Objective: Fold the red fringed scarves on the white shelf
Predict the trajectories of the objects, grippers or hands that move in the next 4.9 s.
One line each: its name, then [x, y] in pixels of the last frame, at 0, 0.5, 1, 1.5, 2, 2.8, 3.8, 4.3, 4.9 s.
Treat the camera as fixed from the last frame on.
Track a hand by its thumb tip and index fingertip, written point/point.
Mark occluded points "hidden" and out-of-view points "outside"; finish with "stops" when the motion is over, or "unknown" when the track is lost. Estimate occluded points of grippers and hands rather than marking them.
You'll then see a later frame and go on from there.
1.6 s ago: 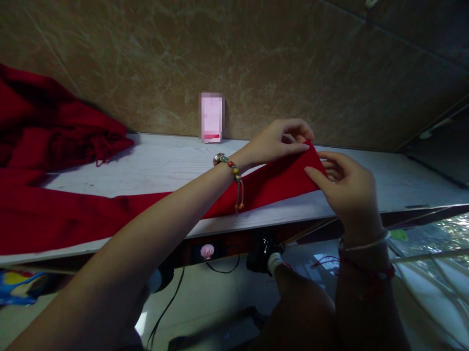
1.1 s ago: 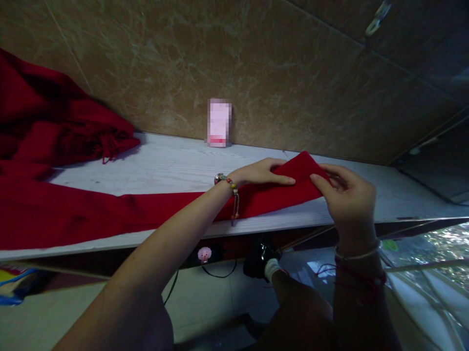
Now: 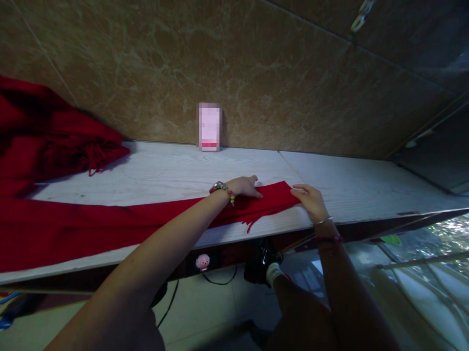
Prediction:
red fringed scarf: [128, 223] [132, 222] [131, 223] [127, 223] [120, 224] [116, 226] [115, 219] [112, 219] [112, 218]
left hand: [261, 197]/[257, 181] [280, 217]/[277, 198] [270, 204]/[273, 197] [243, 230]/[265, 213] [255, 213]/[260, 210] [243, 214]/[248, 212] [257, 221]/[261, 207] [237, 219]/[242, 206] [234, 220]/[241, 207]
right hand: [290, 189]/[292, 187] [294, 192]/[294, 189] [292, 194]/[294, 190] [292, 198]/[292, 195] [277, 199]/[272, 193] [275, 202]/[268, 194] [273, 198]/[265, 189] [274, 193]/[267, 185] [262, 195]/[257, 186]

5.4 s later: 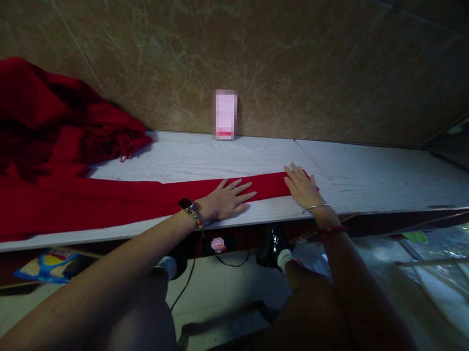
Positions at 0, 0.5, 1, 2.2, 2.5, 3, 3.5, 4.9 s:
red fringed scarf: [141, 200] [141, 200] [154, 198] [168, 194] [163, 194] [165, 195] [156, 192] [148, 199]
left hand: [249, 206]/[255, 195] [249, 206]/[255, 194] [243, 206]/[249, 193] [159, 190]/[168, 177] [153, 187]/[166, 175] [147, 196]/[170, 186] unknown
right hand: [284, 178]/[280, 168] [275, 186]/[269, 177] [300, 183]/[293, 175] [240, 196]/[227, 190] [242, 195]/[226, 190] [241, 193]/[227, 187] [244, 198]/[226, 195] [227, 192]/[227, 179]

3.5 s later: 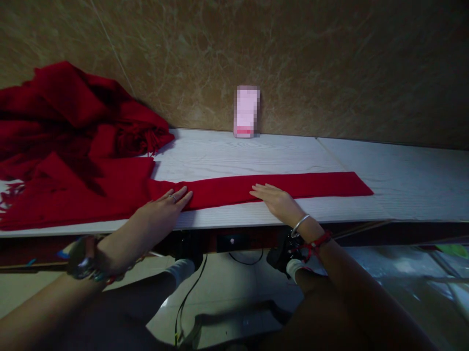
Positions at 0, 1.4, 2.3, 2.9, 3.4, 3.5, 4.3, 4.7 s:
red fringed scarf: [180, 187] [173, 194] stops
right hand: [265, 197]/[246, 193] [248, 190]/[247, 177] [292, 182]/[289, 173] [274, 190]/[269, 178] [310, 184]/[307, 175] [316, 183]/[312, 174] [261, 190]/[253, 180] [263, 189]/[257, 178]

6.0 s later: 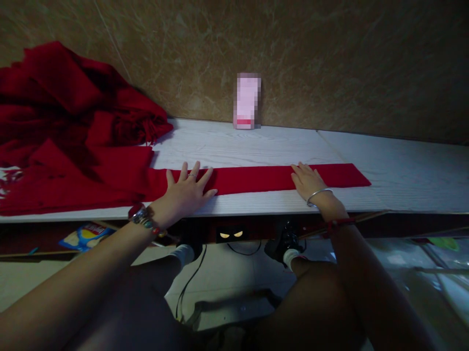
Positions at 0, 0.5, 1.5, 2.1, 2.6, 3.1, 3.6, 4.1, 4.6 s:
red fringed scarf: [160, 182] [165, 182] [169, 184] stops
left hand: [215, 187]/[210, 169] [228, 186]/[224, 171] [232, 182]/[227, 169] [236, 181]/[233, 167] [236, 182]/[233, 168] unknown
right hand: [290, 175]/[288, 166] [249, 182]/[245, 169] [308, 173]/[308, 165] [260, 180]/[253, 169] [312, 175]/[308, 167] [270, 175]/[266, 165] [272, 179]/[266, 168] [313, 177]/[312, 168] [258, 179]/[255, 167]

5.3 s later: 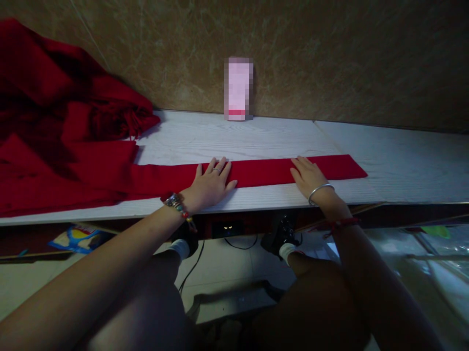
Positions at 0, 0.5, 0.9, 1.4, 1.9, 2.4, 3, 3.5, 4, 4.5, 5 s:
red fringed scarf: [158, 180] [159, 180] [158, 180] [157, 178] [148, 179] [150, 179] [157, 180] stops
left hand: [234, 180]/[229, 163] [232, 178]/[228, 163] [231, 179]/[227, 164] [227, 177]/[221, 162] [201, 181]/[197, 165] [202, 181]/[197, 164] [234, 179]/[234, 165] [257, 174]/[267, 161] [258, 173]/[259, 167] [260, 165]/[262, 161] [261, 160]/[263, 156]
right hand: [291, 170]/[288, 160] [254, 174]/[247, 163] [285, 172]/[280, 161] [248, 168]/[244, 157] [232, 175]/[229, 161] [279, 169]/[276, 159] [280, 175]/[273, 165] [275, 185]/[263, 182] [275, 181]/[263, 181] [273, 177]/[270, 182] [278, 175]/[273, 181]

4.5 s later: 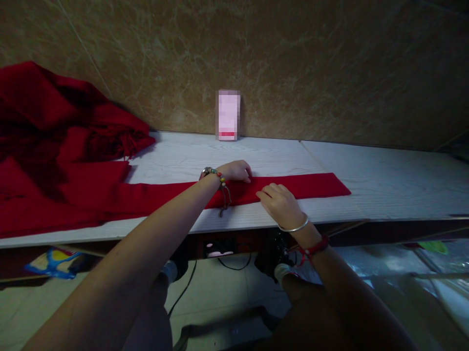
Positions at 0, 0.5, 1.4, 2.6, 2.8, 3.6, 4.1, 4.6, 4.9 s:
red fringed scarf: [145, 197] [146, 197] [216, 193] [215, 189] [211, 187] [207, 189] [206, 188] [210, 190] [211, 190]
right hand: [260, 195]/[258, 199] [265, 193]/[260, 198] [355, 181]/[343, 174] [299, 182]/[300, 169] [304, 183]/[303, 172] [317, 186]/[310, 176] [301, 187]/[295, 179] [321, 184]/[315, 170] [312, 190]/[303, 182]

